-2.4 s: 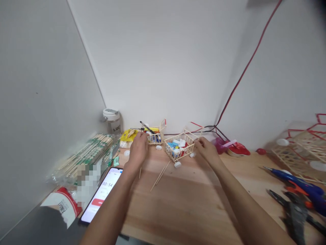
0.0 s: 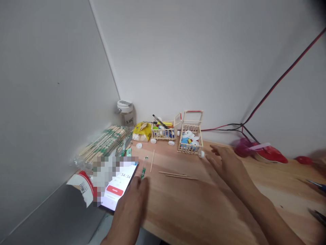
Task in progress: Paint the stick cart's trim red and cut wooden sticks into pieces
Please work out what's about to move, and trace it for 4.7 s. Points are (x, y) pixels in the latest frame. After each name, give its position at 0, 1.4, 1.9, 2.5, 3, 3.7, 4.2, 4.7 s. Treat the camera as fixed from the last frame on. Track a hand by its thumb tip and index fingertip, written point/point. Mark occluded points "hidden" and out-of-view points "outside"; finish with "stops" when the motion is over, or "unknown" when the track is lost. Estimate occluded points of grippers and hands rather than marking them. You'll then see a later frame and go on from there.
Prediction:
thin wooden stick: (152, 160) hidden (100, 144) hidden hidden hidden hidden hidden
short wooden stick: (172, 174) (180, 175) (174, 179) (173, 178) (172, 177) (172, 175) stops
right hand: (206, 157)/(208, 148) (187, 172)/(182, 171) (190, 174)/(183, 174) (189, 172)/(184, 173) (186, 174)/(182, 175) (161, 171)/(156, 165) (118, 155)/(115, 157) (136, 136)/(131, 137)

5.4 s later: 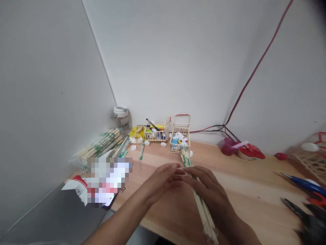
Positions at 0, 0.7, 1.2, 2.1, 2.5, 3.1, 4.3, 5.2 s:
bunch of wooden chopsticks: (198, 194) (181, 174) (195, 162) (199, 152) (202, 156) (223, 184) (216, 179) (210, 189)
empty clear and green wrappers: hidden hidden hidden hidden hidden hidden (159, 149) (158, 172)
left hand: (176, 165)/(179, 167) (183, 155)/(183, 154) unknown
right hand: (191, 185)/(180, 179) (187, 181)/(188, 192) (200, 170)/(197, 178) (204, 170)/(197, 183) (214, 164)/(203, 168) (247, 159)/(230, 164) (218, 162)/(207, 166) (206, 168)/(199, 175)

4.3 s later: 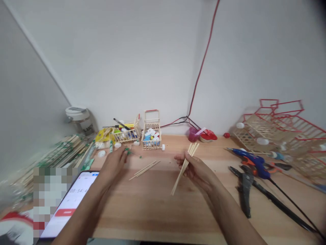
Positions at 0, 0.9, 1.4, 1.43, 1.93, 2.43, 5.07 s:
bunch of wooden chopsticks: (184, 167) (180, 178) (176, 178) (176, 178) (159, 176) (130, 163) (126, 171)
empty clear and green wrappers: (127, 152) (129, 177) (103, 160) stops
left hand: (129, 151)/(128, 158) (136, 160)/(136, 161) (131, 153)/(131, 144) (139, 156)/(139, 149) (162, 176)/(163, 167) (126, 171)/(127, 170) (171, 177)/(171, 180)
right hand: (184, 152)/(177, 158) (175, 160)/(171, 167) (170, 164)/(167, 168) (169, 164)/(167, 168) (165, 165)/(162, 171) (172, 159)/(168, 170) outside/(303, 189)

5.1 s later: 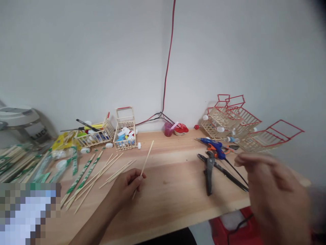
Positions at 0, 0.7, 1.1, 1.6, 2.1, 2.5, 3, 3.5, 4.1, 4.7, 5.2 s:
dark metal cutting pliers: (210, 165) (210, 165) (210, 165) (210, 165) (210, 165) (206, 164) (173, 145) (163, 141) (168, 144) (177, 143) (169, 147)
blue glue gun: (214, 146) (214, 146) (215, 146) (222, 147) (219, 148) stops
long wooden stick: (144, 169) (145, 169) (144, 170) (144, 170) (145, 170) (142, 169) (147, 150) (133, 140) (148, 142) (152, 141) (148, 150)
left hand: (144, 176)/(145, 178) (144, 177)/(145, 181) (143, 177)/(145, 181) (144, 177)/(145, 180) (145, 177)/(145, 180) (143, 176)/(144, 179) (151, 158)/(151, 166) (138, 149)/(139, 157) (149, 149)/(150, 158) (148, 151)/(153, 155) (148, 156)/(149, 157)
right hand: (256, 172)/(241, 164) (219, 155)/(225, 157) (219, 154)/(225, 159) (225, 156)/(232, 160) (221, 168)/(222, 167) (217, 170)/(218, 172) (179, 156)/(179, 151) (170, 157)/(158, 145) (165, 158)/(157, 149) (174, 150)/(169, 153) (163, 151)/(159, 151)

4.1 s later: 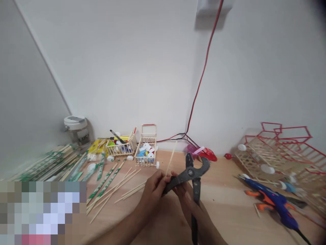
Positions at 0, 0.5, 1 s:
dark metal cutting pliers: (192, 174) (204, 176) (193, 177)
long wooden stick: (169, 165) (174, 165) (168, 174)
right hand: (187, 192)/(178, 176) (199, 184)/(192, 186) (185, 181)/(180, 179)

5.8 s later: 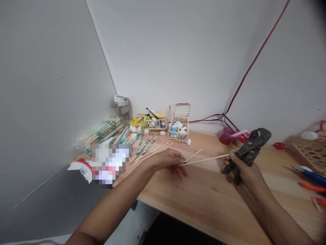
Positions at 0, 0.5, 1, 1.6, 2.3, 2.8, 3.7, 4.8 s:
dark metal cutting pliers: (250, 151) (237, 151) (240, 150) (243, 148) (241, 148) (245, 147) (243, 147) (240, 147)
long wooden stick: (205, 160) (201, 170) stops
short wooden stick: (194, 155) (185, 144) (183, 151) (198, 147) hidden hidden hidden (192, 141)
left hand: (190, 163)/(186, 166) (181, 154)/(177, 155) (185, 159)/(180, 157) (199, 158)/(192, 155) (185, 126)/(183, 127) (191, 129)/(184, 129) (193, 131)/(186, 130) (193, 148)/(185, 152)
right hand: (227, 153)/(232, 154) (222, 156)/(225, 157) unknown

